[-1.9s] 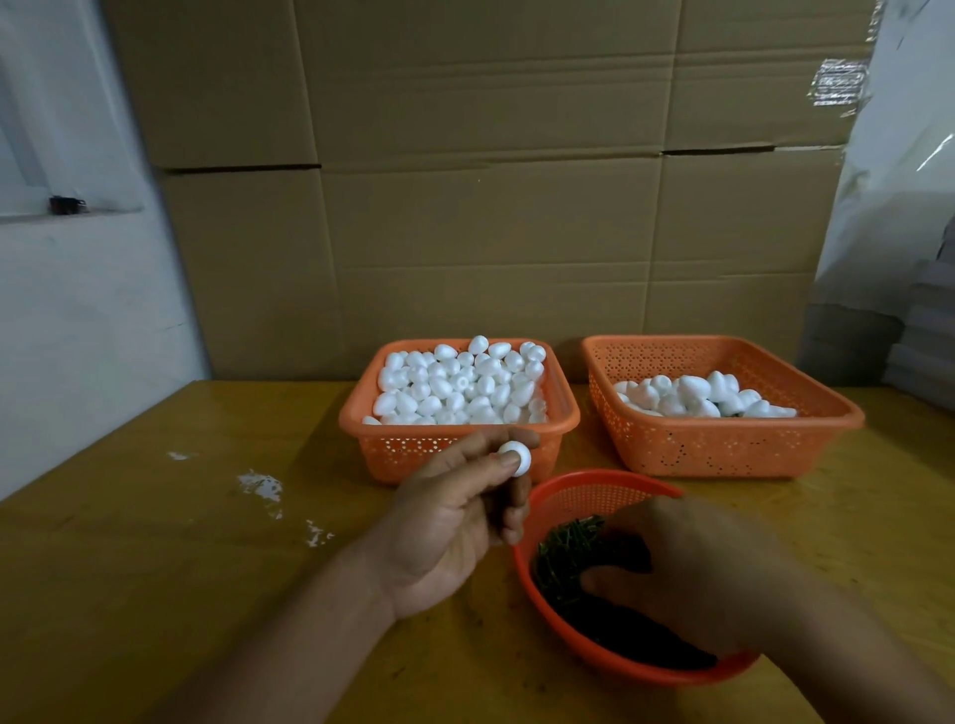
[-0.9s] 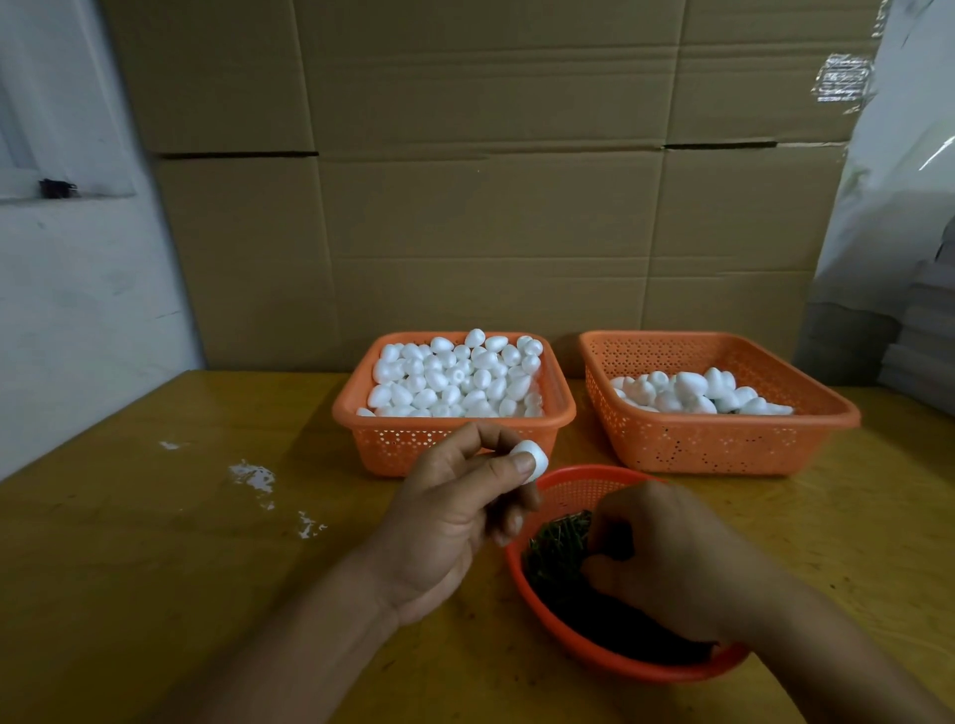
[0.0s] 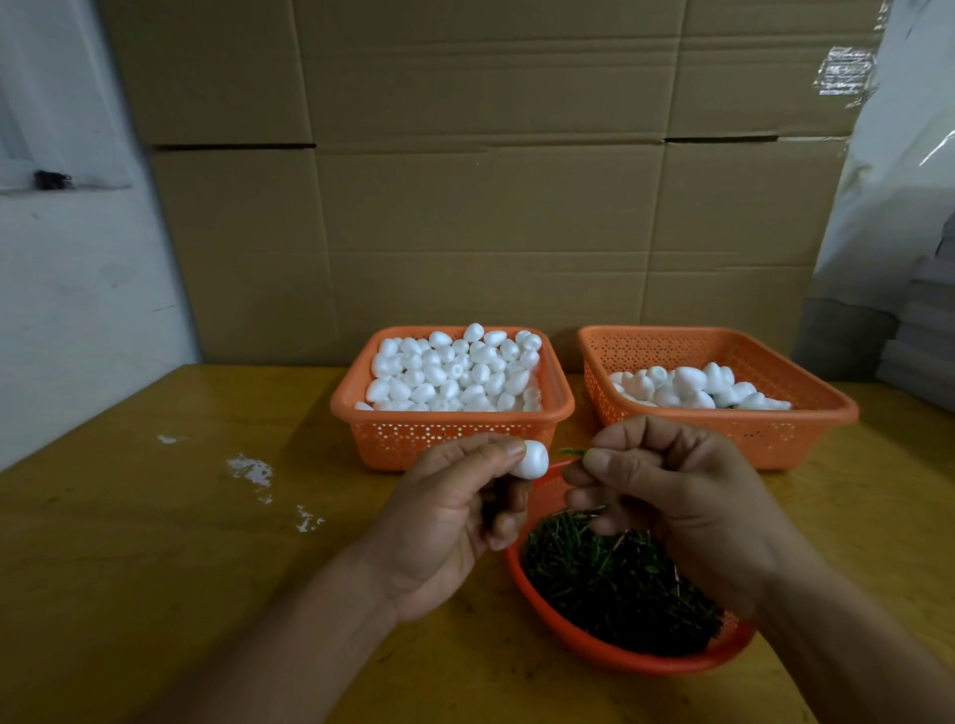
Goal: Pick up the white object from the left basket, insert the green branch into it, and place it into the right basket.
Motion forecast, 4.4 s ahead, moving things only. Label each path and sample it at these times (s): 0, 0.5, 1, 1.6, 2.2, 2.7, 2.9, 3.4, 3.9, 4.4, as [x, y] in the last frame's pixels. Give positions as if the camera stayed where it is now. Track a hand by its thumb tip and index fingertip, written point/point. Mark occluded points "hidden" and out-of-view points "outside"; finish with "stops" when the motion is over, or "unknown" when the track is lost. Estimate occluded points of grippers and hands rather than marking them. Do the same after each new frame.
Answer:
white foam egg: [531, 460] [537, 465] [535, 462] [531, 446] [523, 441] [544, 431] [579, 407] [716, 364] hidden hidden
short green stem: [573, 452] [558, 468] hidden hidden hidden hidden hidden hidden hidden hidden
left hand: [524, 455]/[542, 470] [535, 455]/[550, 477] [531, 446]/[544, 472] [548, 466]/[555, 465] [545, 446]/[538, 483] [552, 463]/[556, 435] [541, 456]/[546, 442] [546, 460]/[550, 464] [541, 463]/[538, 479] [509, 434]/[485, 477]
right hand: [596, 468]/[586, 462] [575, 472]/[568, 480] [544, 489]/[548, 492] [548, 484]/[549, 493] [546, 479]/[541, 498] [567, 468]/[552, 481] [596, 443]/[586, 456] [728, 372]/[723, 397] [714, 379]/[730, 398] [650, 385]/[637, 392]

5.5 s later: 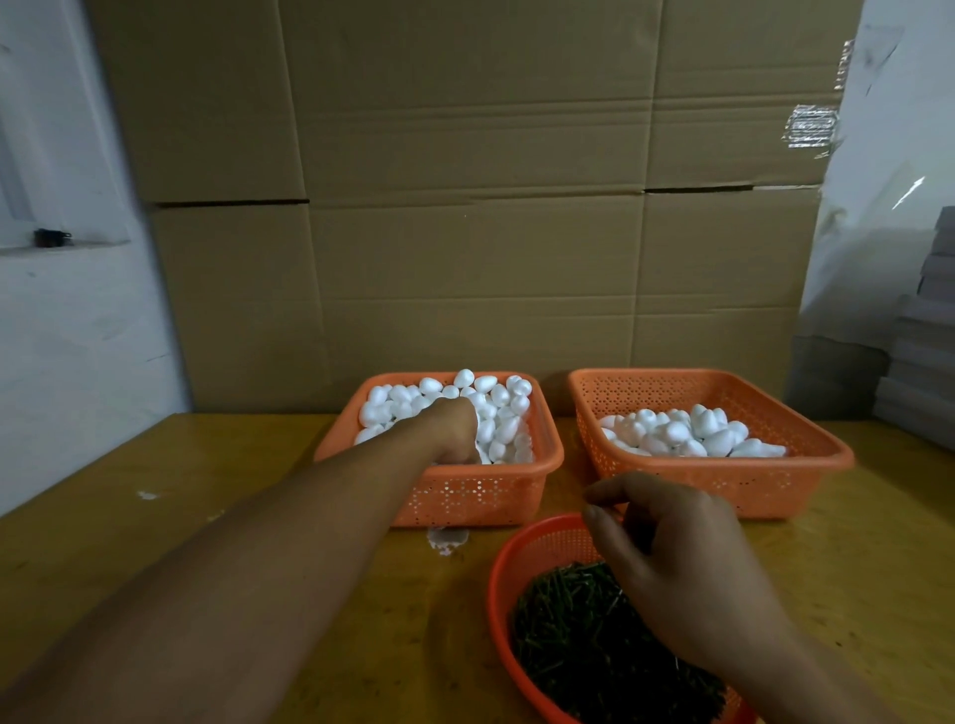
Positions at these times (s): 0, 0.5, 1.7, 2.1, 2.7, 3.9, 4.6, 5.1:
white foam egg: hidden [496, 398] [541, 529] [529, 517] [515, 514] [513, 519] [518, 517] [529, 493]
left hand: [481, 460]/[468, 457] [495, 409]/[495, 396] [567, 541]/[566, 524] [525, 500]/[560, 498] [511, 481]/[539, 508] [513, 473]/[549, 512] [518, 487]/[541, 519] [532, 505]/[552, 517]
right hand: [582, 511]/[575, 500] [581, 512]/[577, 502] [572, 634]/[593, 636] [584, 610]/[576, 602] [593, 564]/[577, 569] [550, 536]/[538, 524] [532, 540]/[526, 540] [537, 529]/[535, 541]

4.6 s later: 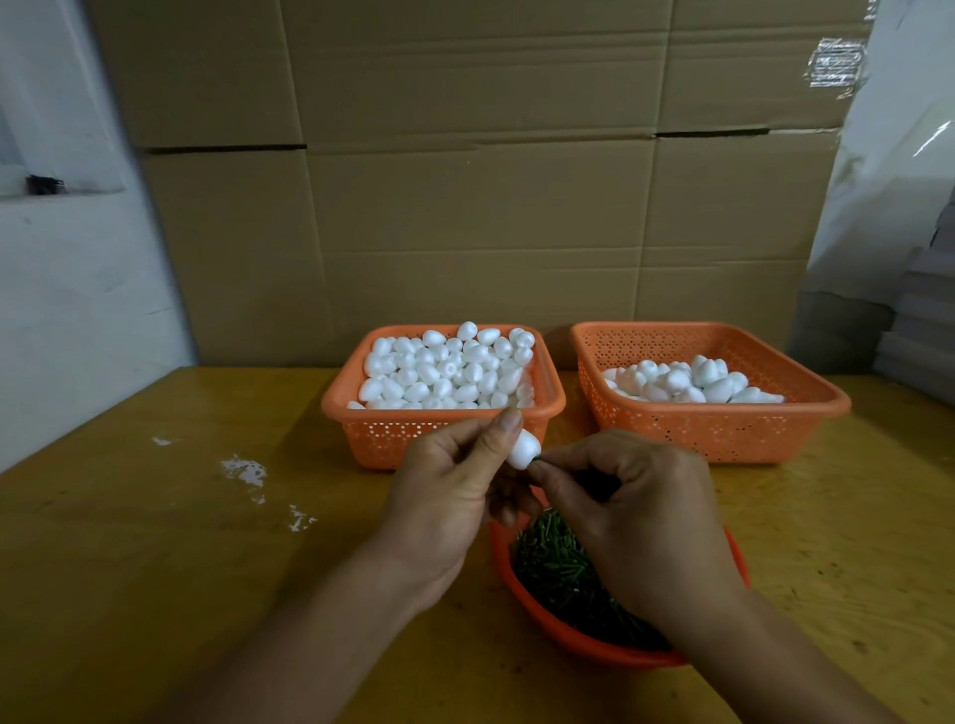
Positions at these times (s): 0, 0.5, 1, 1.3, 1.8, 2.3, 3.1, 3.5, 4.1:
white foam egg: [522, 449] [533, 427] [516, 428] [535, 410] [706, 356] hidden hidden hidden hidden
left hand: [523, 420]/[544, 453] [536, 438]/[555, 450] [536, 444]/[545, 463] [542, 429]/[561, 442] [542, 446]/[555, 458] [541, 438]/[557, 472] [430, 348]/[438, 358] [428, 413]/[422, 392] [433, 411]/[430, 381]
right hand: [535, 472]/[530, 471] [541, 461]/[539, 470] [518, 464]/[518, 473] [540, 446]/[539, 468] [718, 367]/[724, 390] [716, 370]/[720, 399] [613, 438]/[594, 432] [609, 442]/[590, 430] [591, 456]/[581, 447]

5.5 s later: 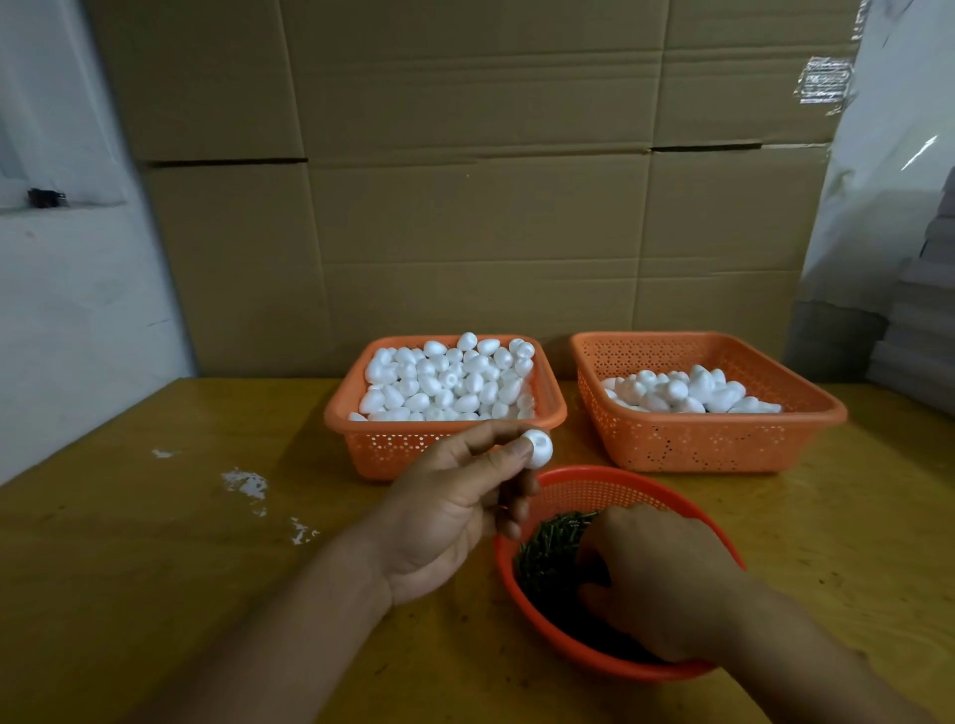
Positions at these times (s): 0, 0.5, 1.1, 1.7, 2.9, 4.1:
white foam egg: [536, 448] [525, 469] [519, 462] [517, 471] [538, 450] [534, 438]
left hand: [533, 457]/[553, 446] [538, 450]/[538, 457] [524, 437]/[535, 459] [523, 421]/[521, 483] [547, 461]/[562, 469] [559, 447]/[557, 479]
right hand: [573, 576]/[585, 572] [579, 555]/[593, 555] [585, 508]/[599, 539] [556, 494]/[565, 520] [553, 485]/[546, 486] [552, 474]/[543, 475]

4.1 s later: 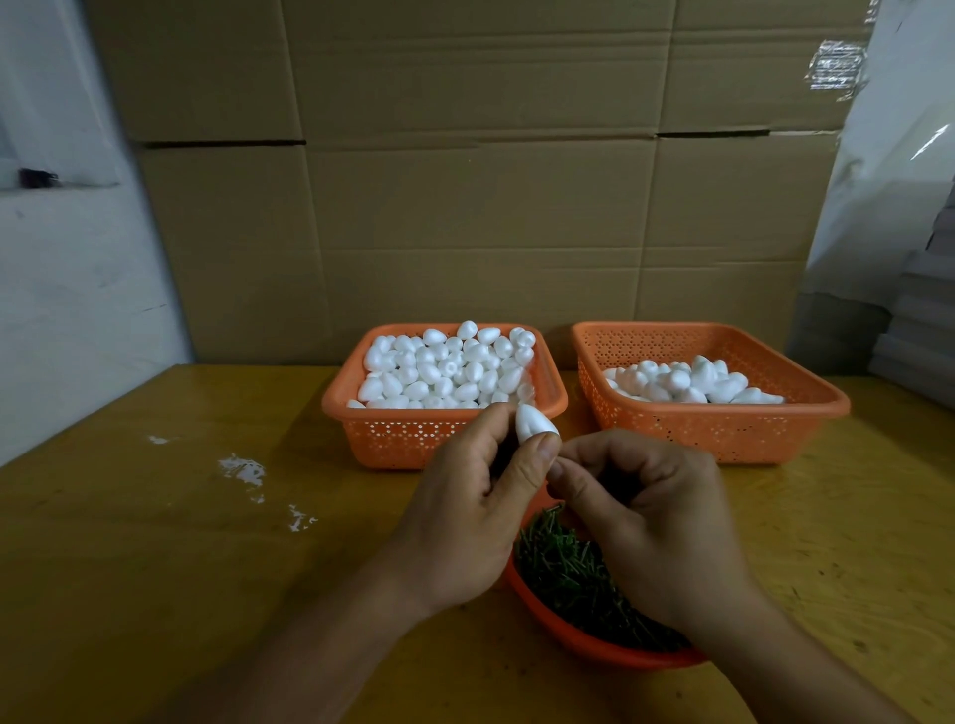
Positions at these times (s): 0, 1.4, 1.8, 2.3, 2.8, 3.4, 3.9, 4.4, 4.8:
white foam egg: [536, 425] [559, 397] [692, 360] [697, 363] hidden hidden hidden hidden hidden
left hand: [561, 435]/[558, 467] [583, 430]/[584, 390] [583, 479]/[589, 468] [598, 497]/[597, 476] [520, 455]/[565, 436] [437, 370]/[434, 379] [449, 425]/[453, 407] [443, 419]/[447, 401] [494, 374]/[500, 356]
right hand: [553, 462]/[544, 463] [567, 436]/[549, 439] [705, 371]/[701, 384] [698, 372]/[727, 384] [674, 402]/[638, 398] [590, 452]/[572, 453] [583, 457]/[566, 458] stops

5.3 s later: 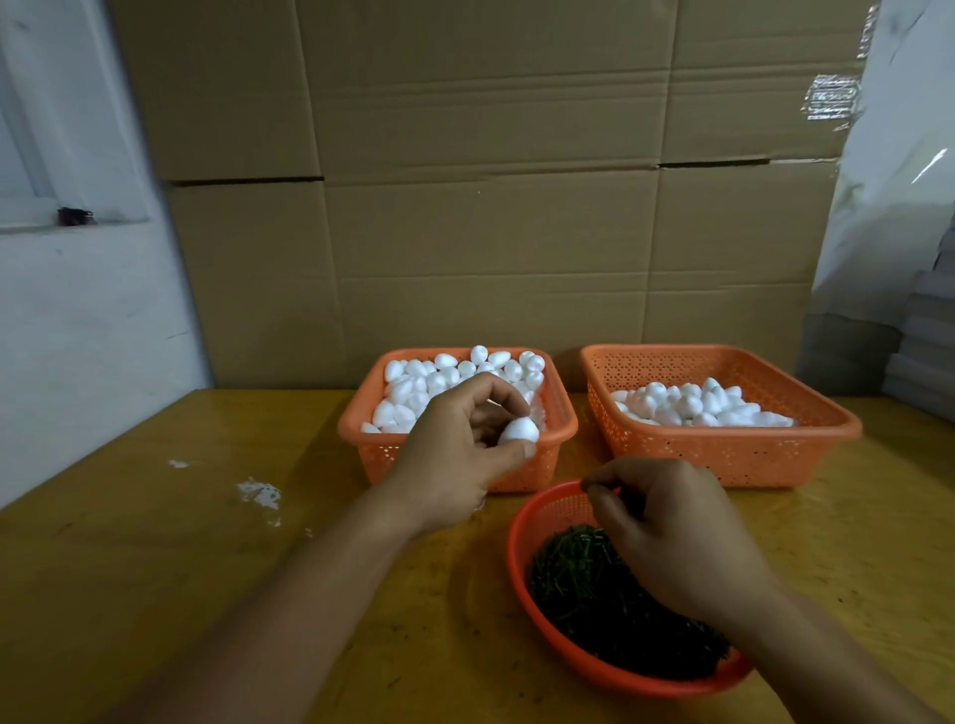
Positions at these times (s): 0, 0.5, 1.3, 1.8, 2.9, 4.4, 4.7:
white foam egg: [519, 434] [546, 467] [547, 466] [539, 468] [540, 468] [541, 452] [539, 443]
left hand: [530, 445]/[525, 423] [545, 461]/[563, 450] [543, 447]/[573, 470] [537, 450]/[568, 472] [542, 438]/[557, 472] [560, 446]/[559, 459] [561, 446]/[557, 459]
right hand: [591, 486]/[575, 487] [565, 566]/[576, 569] [575, 587]/[592, 580] [579, 534]/[618, 564] [571, 495]/[592, 538] [558, 483]/[550, 500] [556, 480]/[540, 495]

